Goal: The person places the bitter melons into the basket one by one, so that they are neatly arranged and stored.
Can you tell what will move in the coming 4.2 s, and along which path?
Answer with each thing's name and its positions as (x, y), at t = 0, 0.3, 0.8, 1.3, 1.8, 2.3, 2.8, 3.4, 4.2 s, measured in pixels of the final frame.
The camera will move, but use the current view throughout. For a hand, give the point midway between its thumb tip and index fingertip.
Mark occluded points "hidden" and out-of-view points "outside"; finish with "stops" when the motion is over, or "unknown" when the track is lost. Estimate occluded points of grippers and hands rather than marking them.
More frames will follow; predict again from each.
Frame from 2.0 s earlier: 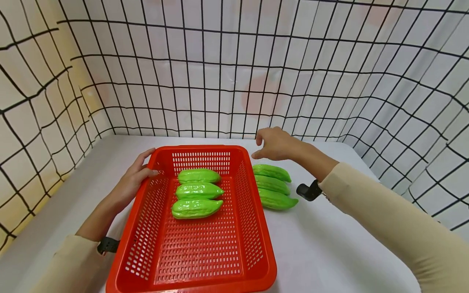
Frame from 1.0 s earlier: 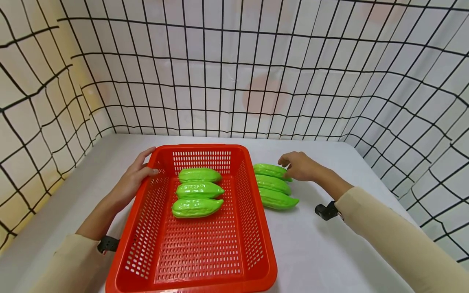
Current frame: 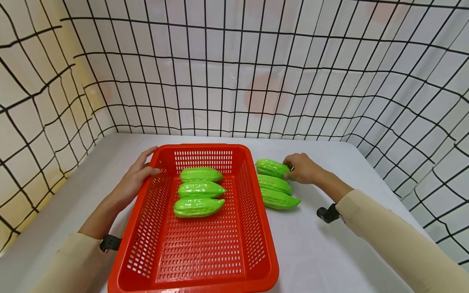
green bitter melon: (273, 168) (274, 165) (270, 157) (264, 144) (247, 140) (220, 155) (189, 173) (193, 208) (200, 224)
right hand: (286, 172) (286, 168) (283, 160) (278, 149) (261, 147) (237, 161) (210, 178) (212, 207) (220, 226)

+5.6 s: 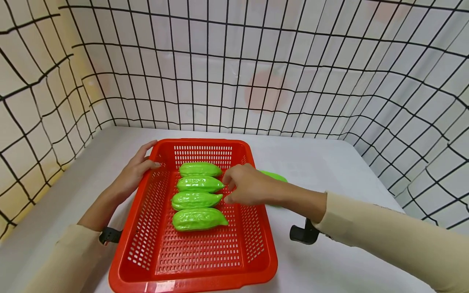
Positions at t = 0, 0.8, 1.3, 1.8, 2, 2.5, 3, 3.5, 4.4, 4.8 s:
green bitter melon: (277, 195) (277, 195) (277, 195) (276, 194) (276, 194) (275, 194) (274, 189) (273, 177) (273, 165) (270, 160)
right hand: (227, 192) (262, 169) (276, 178) (281, 188) (281, 190) (280, 194) (281, 192) (280, 180) (283, 168) (279, 162)

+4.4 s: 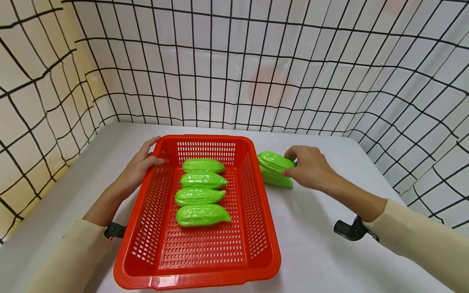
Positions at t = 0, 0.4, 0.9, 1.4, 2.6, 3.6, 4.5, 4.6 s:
green bitter melon: (277, 163) (274, 157) (253, 161) (223, 172) (199, 225) (199, 237) stops
right hand: (286, 166) (283, 159) (263, 162) (234, 175) (215, 229) (213, 237) stops

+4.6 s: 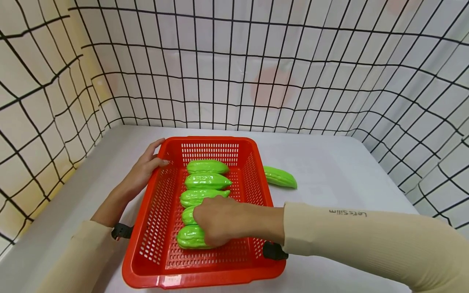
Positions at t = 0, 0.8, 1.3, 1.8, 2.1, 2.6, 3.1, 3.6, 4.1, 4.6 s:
right hand: (215, 237) (216, 227) (219, 180) (257, 155) (266, 153) (279, 161) (285, 173) (284, 178) stops

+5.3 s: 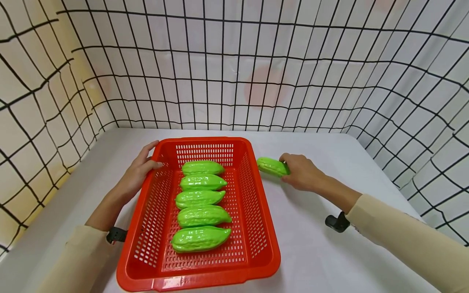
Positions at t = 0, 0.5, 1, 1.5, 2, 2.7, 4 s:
green bitter melon: (274, 168) (275, 162) (276, 156) (274, 148) (264, 143) (228, 158) (199, 230)
right hand: (284, 170) (286, 165) (287, 159) (285, 151) (274, 146) (241, 162) (215, 229)

